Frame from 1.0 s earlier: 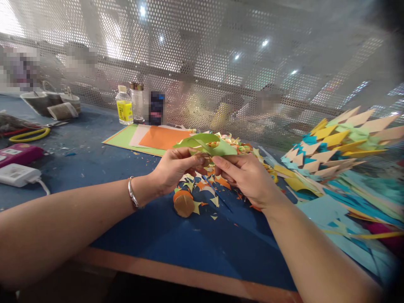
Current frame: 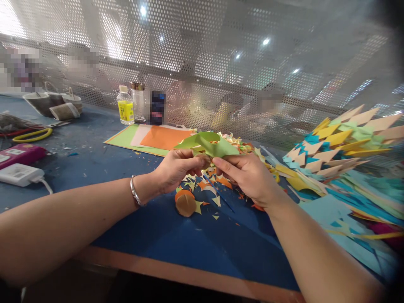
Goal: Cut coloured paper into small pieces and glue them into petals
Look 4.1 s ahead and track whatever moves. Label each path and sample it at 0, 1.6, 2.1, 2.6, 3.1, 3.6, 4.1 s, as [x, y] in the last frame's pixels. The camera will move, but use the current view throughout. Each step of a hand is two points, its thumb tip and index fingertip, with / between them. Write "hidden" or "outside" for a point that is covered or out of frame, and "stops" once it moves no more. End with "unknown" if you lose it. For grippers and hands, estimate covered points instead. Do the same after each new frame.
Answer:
light green paper sheet with cut-outs: [208, 144] [201, 150] [213, 157] [227, 161] [221, 183] stops
small dark scissors: hidden hidden [239, 147] [262, 136] [225, 156] [229, 157] [215, 154]
left hand: [208, 163]/[206, 164] [209, 160]/[204, 159] [222, 213]/[235, 214] [211, 165]/[203, 162] [217, 166]/[206, 166] [217, 163]/[210, 166] [212, 160]/[207, 162]
right hand: [212, 162]/[221, 178] [209, 175]/[226, 184] [243, 141]/[237, 158] [251, 142]/[252, 155] [215, 163]/[217, 169] [215, 163]/[218, 168] [215, 161]/[218, 173]

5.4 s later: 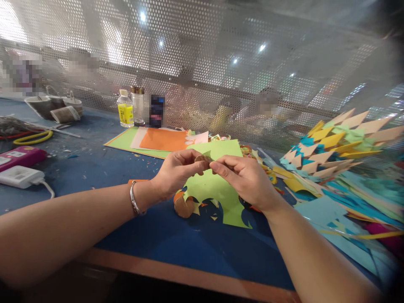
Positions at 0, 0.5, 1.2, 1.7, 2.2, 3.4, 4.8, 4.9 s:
light green paper sheet with cut-outs: [218, 184] [218, 184] [218, 184] [218, 184] [218, 184] [216, 175] [215, 134] [209, 140]
small dark scissors: [208, 160] [208, 160] [210, 157] [210, 159] [211, 158] [243, 155] [215, 162] [212, 161]
smaller cardboard disc: [201, 162] [202, 163] [202, 162] [201, 162] [202, 162] [202, 216] stops
left hand: [212, 164]/[204, 169] [214, 166]/[206, 170] [213, 166]/[205, 171] [211, 167]/[204, 172] [212, 168]/[205, 172] [184, 169]/[189, 161] [218, 185]/[216, 156] [209, 169]/[207, 158]
right hand: [210, 167]/[219, 180] [211, 167]/[219, 179] [212, 167]/[222, 180] [212, 167]/[223, 182] [211, 166]/[225, 181] [238, 158]/[243, 162] [205, 168]/[205, 162] [204, 168]/[204, 162]

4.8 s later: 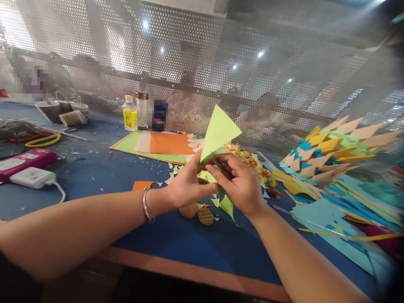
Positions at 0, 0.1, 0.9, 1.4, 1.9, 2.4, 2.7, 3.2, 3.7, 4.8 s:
light green paper sheet with cut-outs: [218, 139] [212, 144] [174, 143] [158, 143] stops
small dark scissors: [218, 165] [215, 163] [222, 165] [221, 166] [222, 167] [221, 167] [222, 167] [221, 167] [222, 168] [203, 189]
smaller cardboard disc: [206, 216] [206, 216] [206, 216] [206, 216] [206, 216] [210, 217] [208, 221] [206, 223] [201, 240] [200, 235]
larger cardboard disc: [188, 210] [188, 210] [188, 210] [188, 210] [185, 219] [179, 228] stops
orange paper circle: [186, 196] [186, 196] [186, 196] [186, 196] hidden hidden hidden hidden hidden [199, 167]
left hand: [221, 186]/[218, 159] [212, 171]/[210, 161] unknown
right hand: [208, 170]/[208, 164] [208, 170]/[207, 164] [216, 168]/[218, 172] [216, 170]/[220, 175] [216, 171]/[220, 175] [216, 172]/[223, 177] [215, 171]/[223, 177] [216, 172]/[222, 176] [216, 171]/[223, 177] [199, 193]/[204, 191]

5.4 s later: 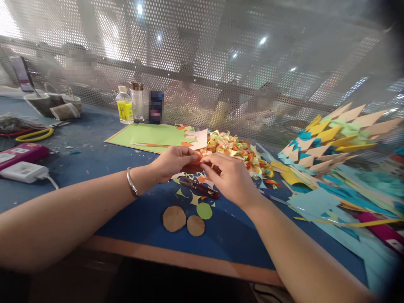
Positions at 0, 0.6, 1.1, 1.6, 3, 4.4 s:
left hand: [201, 157]/[200, 161] [206, 162]/[205, 161] [202, 165]/[200, 163] [198, 167]/[196, 167] [201, 174]/[200, 168] [203, 155]/[202, 158]
right hand: [205, 165]/[202, 169] [207, 162]/[210, 166] [207, 163]/[208, 166] [203, 166]/[206, 169] [210, 170]/[215, 174] [207, 161]/[208, 164]

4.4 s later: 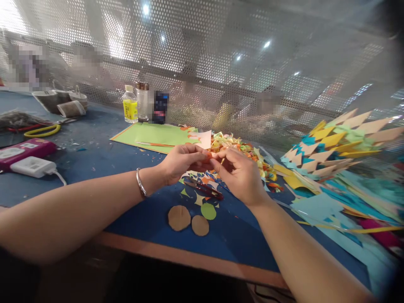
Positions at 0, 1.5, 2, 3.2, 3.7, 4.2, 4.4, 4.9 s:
small dark scissors: [206, 189] [206, 189] [206, 189] [206, 189] [206, 189] [199, 185] stops
orange paper circle: [207, 157] [209, 161] [212, 161] [210, 164] [213, 161] [204, 163] [199, 162] [189, 160]
left hand: [210, 155]/[209, 158] [215, 168]/[211, 166] [218, 168]/[212, 170] [218, 170]/[207, 175] [216, 165]/[210, 173] [209, 161]/[202, 169] [206, 159]/[202, 165] [190, 157]/[187, 162]
right hand: [213, 161]/[214, 165] [214, 162]/[216, 163] [215, 161]/[219, 164] [213, 163]/[218, 168] [215, 161]/[218, 167] [206, 191]/[211, 191] [209, 191]/[213, 192] [213, 191]/[216, 192]

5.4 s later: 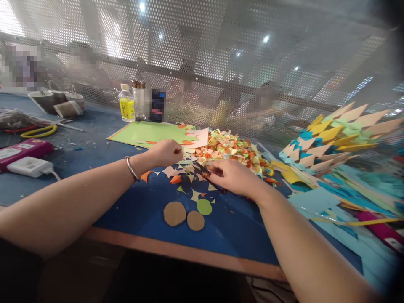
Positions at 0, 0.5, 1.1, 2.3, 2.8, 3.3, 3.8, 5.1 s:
small dark scissors: [207, 175] [204, 171] hidden [207, 187] stops
green paper circle: [204, 207] [205, 206] [208, 168] [200, 155] [205, 155] [205, 156] stops
left hand: [180, 159]/[178, 164] [207, 210]/[207, 200] [208, 171]/[208, 162] [200, 158]/[197, 158] [208, 157]/[203, 158] [211, 161]/[205, 161] [209, 160]/[204, 162] [201, 166]/[200, 166]
right hand: [212, 176]/[217, 179] [213, 176]/[217, 179] [210, 179]/[216, 183] [205, 165]/[205, 167] [210, 160]/[211, 163] [211, 159]/[212, 162] [210, 159]/[210, 159] [209, 166]/[212, 169]

